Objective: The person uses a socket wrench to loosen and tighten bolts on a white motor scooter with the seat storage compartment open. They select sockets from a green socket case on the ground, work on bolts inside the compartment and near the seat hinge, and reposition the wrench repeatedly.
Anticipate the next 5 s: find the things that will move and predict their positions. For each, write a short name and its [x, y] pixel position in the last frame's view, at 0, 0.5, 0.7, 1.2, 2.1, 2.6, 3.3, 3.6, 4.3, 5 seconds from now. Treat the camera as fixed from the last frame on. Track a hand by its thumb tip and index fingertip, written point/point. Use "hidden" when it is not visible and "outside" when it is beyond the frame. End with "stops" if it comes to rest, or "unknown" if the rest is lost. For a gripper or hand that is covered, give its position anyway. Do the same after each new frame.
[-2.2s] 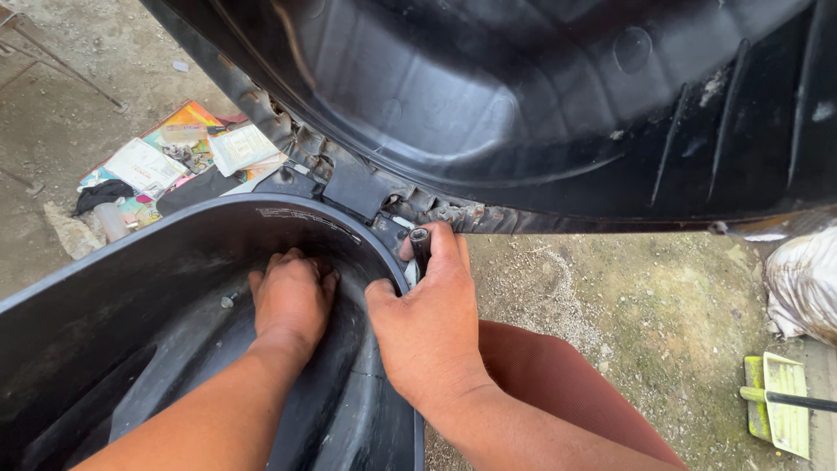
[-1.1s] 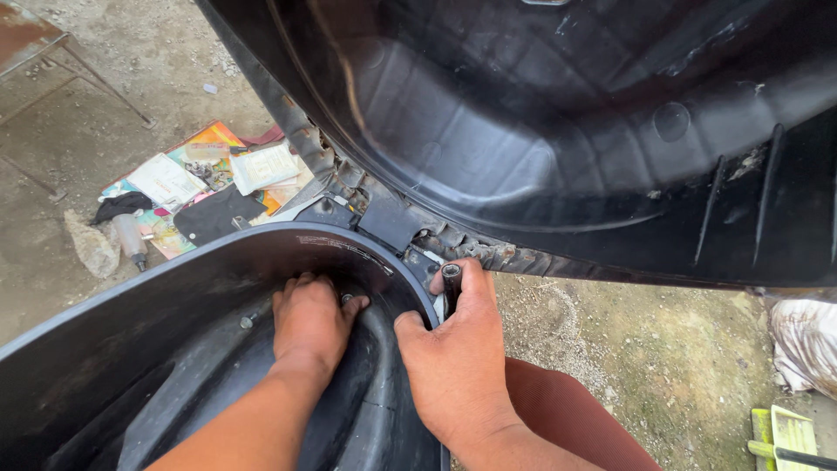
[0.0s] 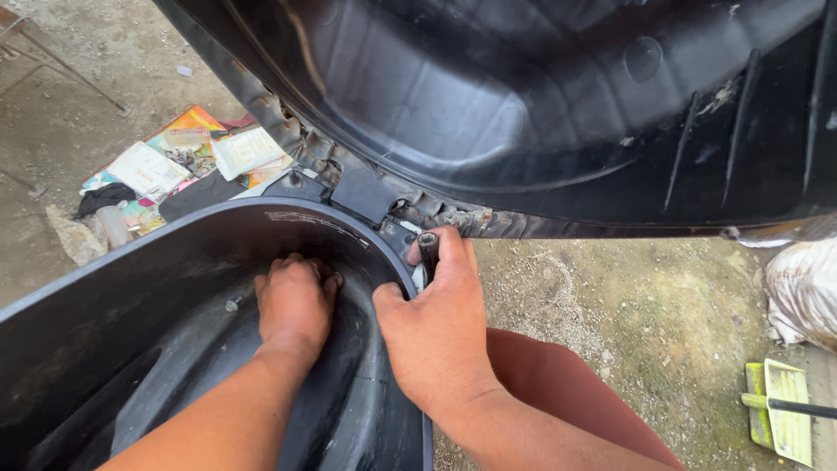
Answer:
left hand: [338, 280]/[327, 278] [337, 287]/[330, 273] [343, 283]/[324, 276] [336, 281]/[329, 277] [334, 282]/[325, 282] [342, 285]/[328, 269] [336, 287]/[330, 271] [335, 283]/[324, 278] [340, 285]/[320, 273] [337, 308]/[346, 289]
right hand: [393, 288]/[417, 259] [391, 291]/[414, 261] [392, 290]/[414, 260] [392, 290]/[414, 260] [390, 290]/[412, 261] [390, 289]/[413, 259] [389, 287]/[409, 250] [390, 288]/[411, 252] [387, 290]/[407, 250] [376, 299]/[407, 256]

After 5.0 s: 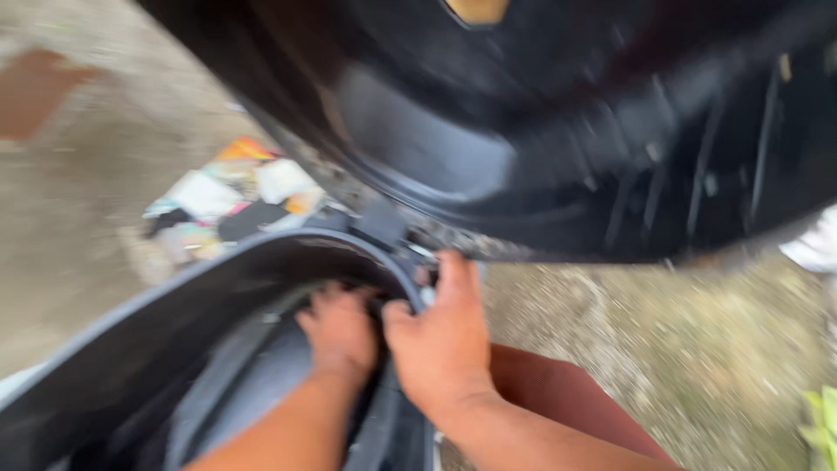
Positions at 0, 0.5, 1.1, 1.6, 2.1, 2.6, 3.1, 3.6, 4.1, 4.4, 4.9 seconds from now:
black deep socket: [445, 271] [452, 308] outside outside outside outside outside hidden outside outside [259, 449]
left hand: [370, 308]/[377, 290] [276, 449]/[268, 413] outside outside outside outside outside unknown
right hand: [403, 301]/[429, 264] [425, 318]/[466, 304] outside outside outside unknown

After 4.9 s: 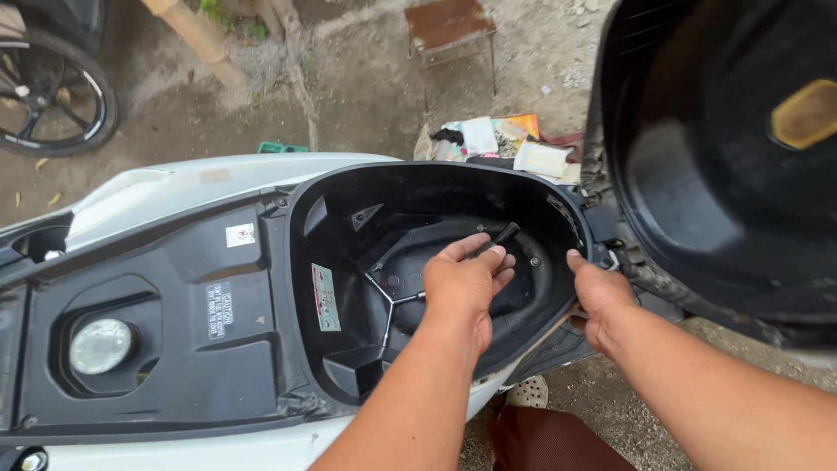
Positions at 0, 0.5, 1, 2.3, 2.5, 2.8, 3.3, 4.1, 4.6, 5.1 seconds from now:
black deep socket: [494, 241] [496, 243] [527, 248] [532, 259] [530, 250] [532, 256] [538, 254] [531, 250] [537, 252] [538, 255]
left hand: [501, 250]/[489, 237] [506, 245]/[491, 232] [525, 255]/[528, 243] [534, 266]/[545, 248] [546, 259]/[527, 241] [543, 261]/[541, 240] [537, 262]/[544, 245] [542, 258]/[529, 238] [543, 262]/[547, 234] [538, 266]/[547, 244]
right hand: [570, 256]/[574, 274] [576, 263]/[604, 258] [585, 262]/[634, 254] [582, 256]/[618, 243] stops

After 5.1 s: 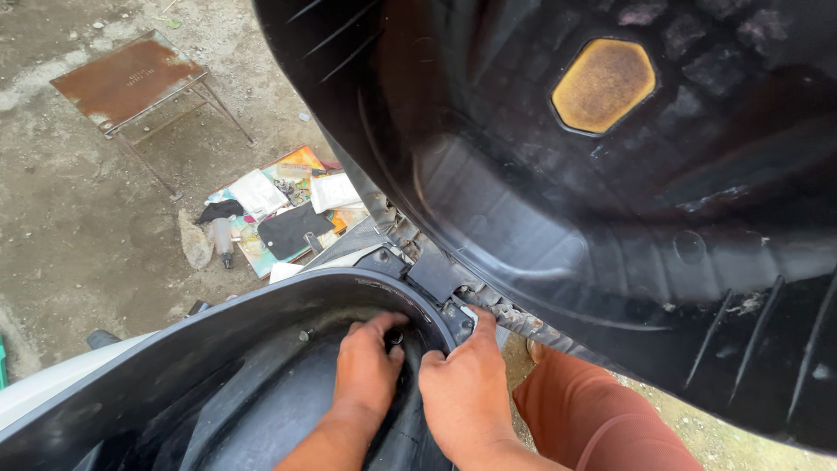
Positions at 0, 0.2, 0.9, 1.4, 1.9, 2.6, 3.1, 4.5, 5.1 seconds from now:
left hand: [398, 351]/[396, 318] [407, 339]/[384, 331] [391, 350]/[400, 321] [397, 347]/[400, 317] [398, 340]/[399, 313] [401, 343]/[380, 335] [398, 349]/[381, 332] [399, 332]/[387, 320] [402, 341]/[388, 333]
right hand: [436, 348]/[466, 305] [436, 349]/[466, 304] [435, 351]/[469, 306] [434, 350]/[468, 303] [437, 349]/[469, 303] [439, 351]/[472, 307] [438, 351]/[469, 306] [430, 347]/[466, 313] [437, 364]/[488, 336]

